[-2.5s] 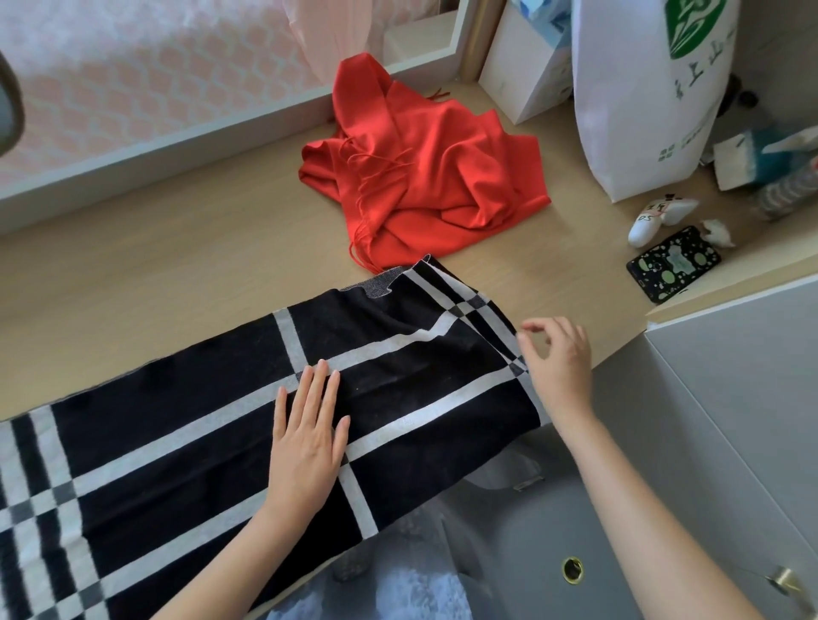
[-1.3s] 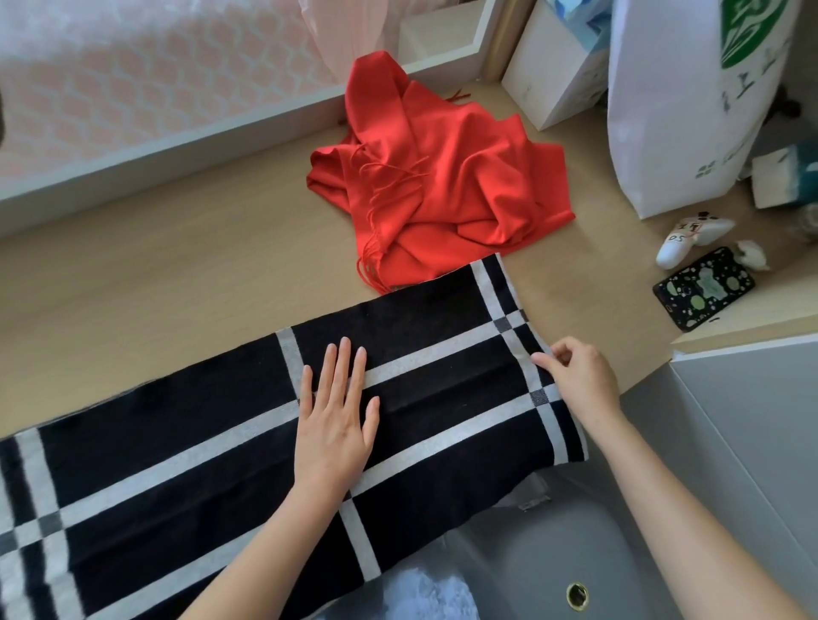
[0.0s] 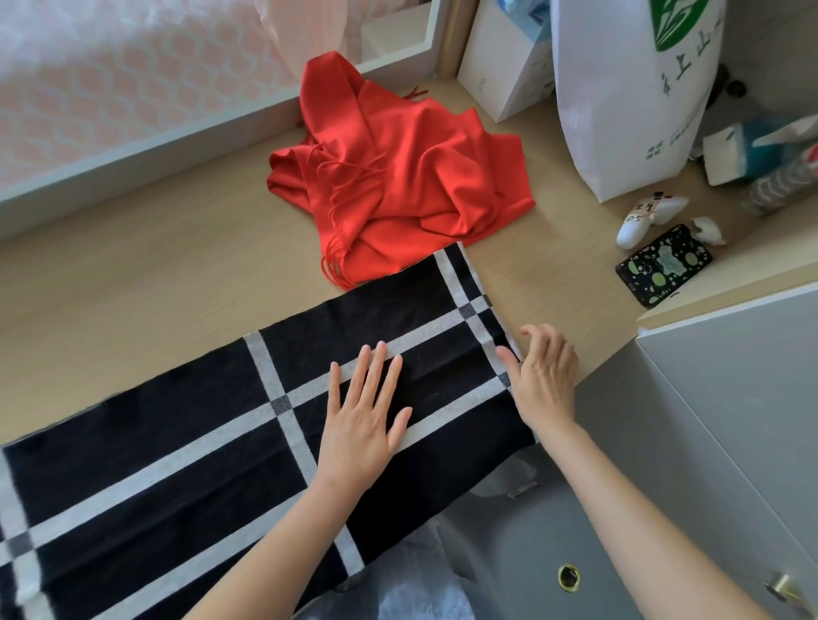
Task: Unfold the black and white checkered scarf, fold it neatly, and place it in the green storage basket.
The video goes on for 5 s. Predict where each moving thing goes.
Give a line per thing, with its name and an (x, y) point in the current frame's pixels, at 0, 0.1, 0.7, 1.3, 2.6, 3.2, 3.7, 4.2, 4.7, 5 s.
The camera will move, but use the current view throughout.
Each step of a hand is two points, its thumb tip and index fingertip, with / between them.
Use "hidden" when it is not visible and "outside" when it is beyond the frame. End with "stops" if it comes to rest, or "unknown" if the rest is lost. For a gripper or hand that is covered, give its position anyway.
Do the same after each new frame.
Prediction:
black and white checkered scarf: (249, 454) (250, 453) (258, 448) (248, 450) outside outside outside outside (2, 616) (56, 577)
left hand: (404, 407)/(390, 361) (405, 406)/(390, 361) (403, 397)/(394, 353) (412, 315)/(395, 308) (22, 415)/(14, 399) outside outside outside outside outside
right hand: (499, 345)/(529, 338) (517, 352)/(539, 346) (477, 293)/(483, 294) (445, 366)/(441, 337) outside outside outside outside outside/(19, 592) outside/(64, 541)

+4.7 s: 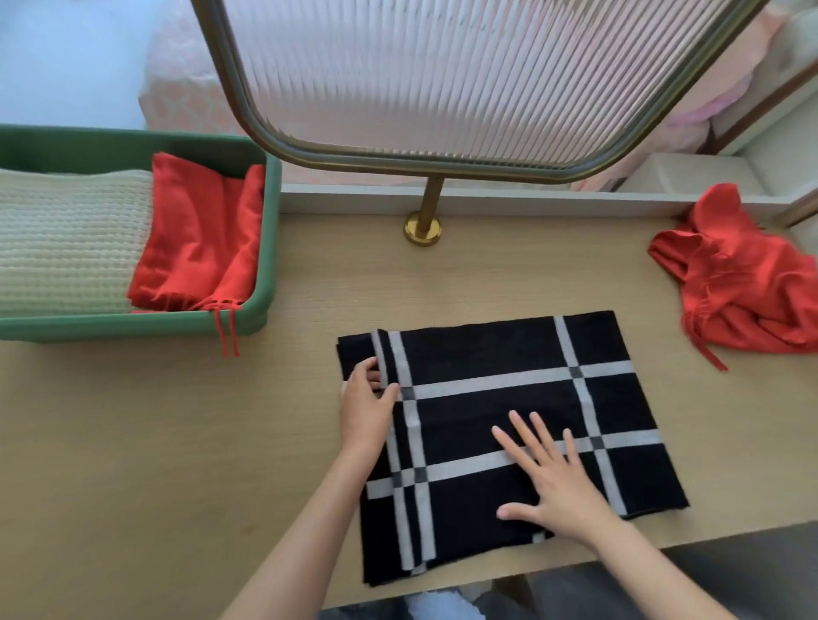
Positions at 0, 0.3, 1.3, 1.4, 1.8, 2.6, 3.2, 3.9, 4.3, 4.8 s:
black and white checkered scarf: (501, 435) (542, 429) (551, 424) (553, 423) (527, 428) (506, 434) (505, 433) (501, 433) (499, 434) (499, 441)
left hand: (396, 380)/(378, 357) (438, 371)/(426, 355) (470, 459)/(464, 457) (482, 456)/(480, 456) (434, 465)/(437, 463) (394, 497)/(398, 497) (358, 371)/(346, 383) (356, 391)/(335, 356) (389, 426)/(386, 386) (396, 435)/(390, 382)
right hand: (495, 510)/(499, 426) (516, 475)/(525, 410) (444, 356)/(447, 362) (454, 346)/(456, 354) (409, 360)/(408, 362) (361, 400)/(361, 400) (404, 504)/(403, 488) (435, 576)/(424, 547) (430, 547)/(427, 548) (426, 579)/(429, 584)

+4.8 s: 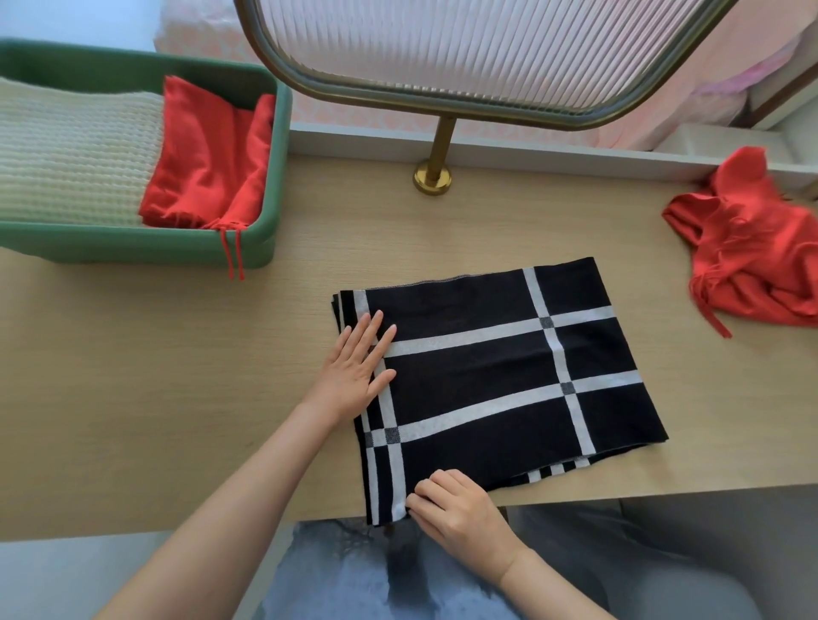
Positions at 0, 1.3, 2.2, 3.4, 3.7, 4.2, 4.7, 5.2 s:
black and white checkered scarf: (492, 381) (489, 384) (493, 381) (510, 352) (515, 346) (511, 336) (451, 348) (447, 346)
left hand: (393, 369)/(390, 321) (416, 386)/(390, 345) (472, 367)/(449, 335) (538, 319)/(521, 286) (686, 375)/(625, 340) (582, 357)/(584, 342) (410, 359)/(400, 346) (387, 356)/(368, 340)
right hand: (412, 500)/(415, 505) (462, 437)/(488, 380) (548, 343)/(573, 305) (630, 295)/(639, 297) (630, 286)/(642, 284) (596, 254)/(607, 251) (408, 255)/(412, 249) (437, 277)/(434, 247)

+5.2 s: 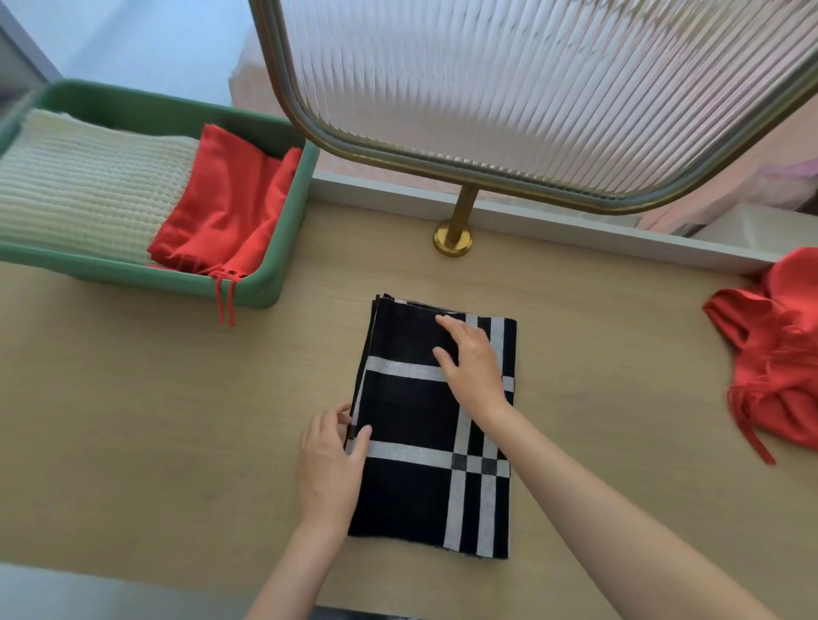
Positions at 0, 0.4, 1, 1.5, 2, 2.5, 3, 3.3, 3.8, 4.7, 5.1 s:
black and white checkered scarf: (435, 424) (432, 428) (433, 422) (433, 418) (432, 418) (432, 419) (433, 411) (434, 406) (456, 356) (441, 366) (348, 332)
left hand: (367, 425)/(352, 404) (374, 407)/(368, 387) (376, 412)/(364, 388) (375, 435)/(365, 390) (392, 440)/(383, 393) (378, 486)/(395, 467) (377, 537)/(390, 464) (373, 501)/(383, 463) (402, 312)/(401, 316) (386, 352)/(380, 355) (287, 376)/(260, 349)
right hand: (436, 346)/(438, 314) (387, 319)/(384, 299) (392, 306)/(387, 282) (405, 323)/(407, 289) (455, 389)/(469, 348) (509, 524)/(474, 491) (512, 462)/(504, 468) (507, 469)/(496, 467) (536, 333)/(522, 357) (504, 349)/(506, 353) (403, 242)/(402, 239)

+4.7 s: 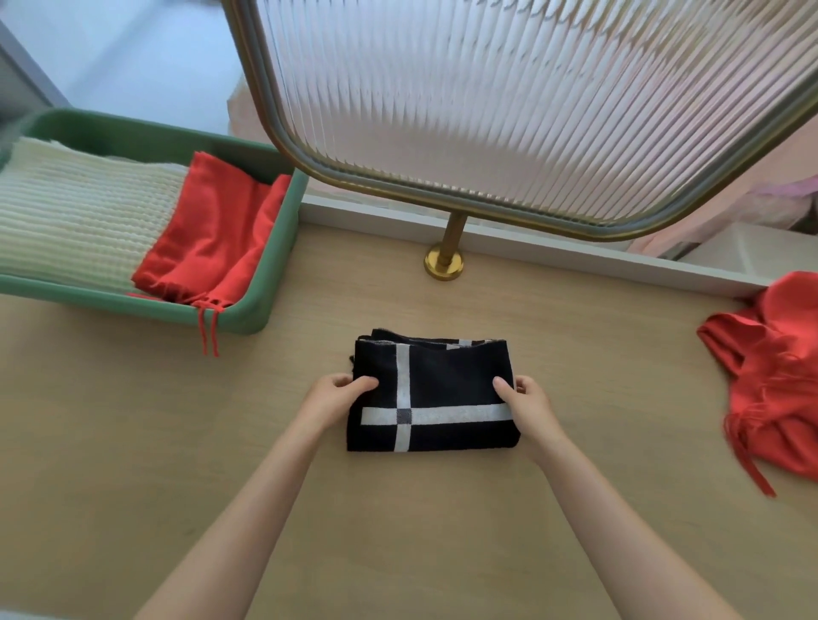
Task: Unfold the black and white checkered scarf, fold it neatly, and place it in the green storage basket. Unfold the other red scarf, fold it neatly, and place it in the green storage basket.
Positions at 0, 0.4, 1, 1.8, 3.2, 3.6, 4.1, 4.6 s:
black and white checkered scarf: (432, 394) (327, 366) (178, 220) (203, 231) hidden hidden hidden hidden
red fringed scarf: (773, 377) (773, 377) hidden hidden outside outside outside outside
left hand: (375, 380)/(370, 382) (269, 411)/(243, 382) (139, 264)/(108, 249) (203, 262)/(173, 229) (684, 424)/(678, 414) (688, 419)/(689, 414) (723, 421)/(700, 411) (622, 429)/(635, 427)
right hand: (495, 376)/(498, 379) (389, 273)/(389, 269) (195, 120)/(209, 125) (204, 197)/(208, 153) (772, 428)/(790, 430) (771, 411)/(768, 409) (750, 508)/(755, 505) (751, 477)/(729, 474)

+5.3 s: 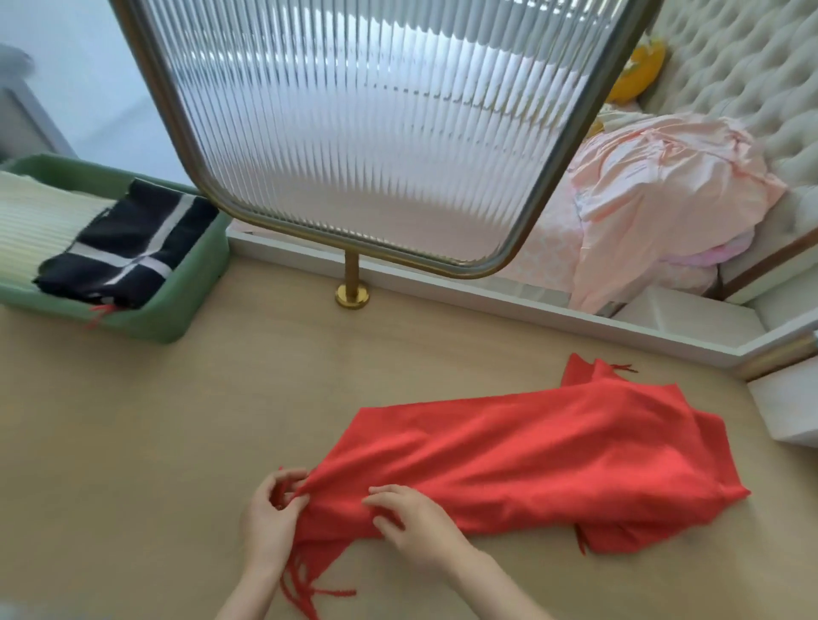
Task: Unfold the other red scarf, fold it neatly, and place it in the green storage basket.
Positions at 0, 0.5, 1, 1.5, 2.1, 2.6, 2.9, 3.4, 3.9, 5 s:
red fringed scarf: (543, 460) (436, 461) (323, 443) (199, 453) (131, 463) (50, 446) (23, 438) (95, 416) (103, 407) (87, 429)
left hand: (306, 504)/(307, 480) (181, 529)/(199, 501) (114, 527)/(91, 493) outside outside outside outside outside outside outside
right hand: (376, 511)/(361, 490) (269, 427)/(292, 401) (163, 410)/(145, 405) (99, 393)/(73, 365) (30, 392)/(14, 388) outside outside (60, 514)/(70, 493) (101, 406)/(99, 409) (79, 526)/(88, 520)

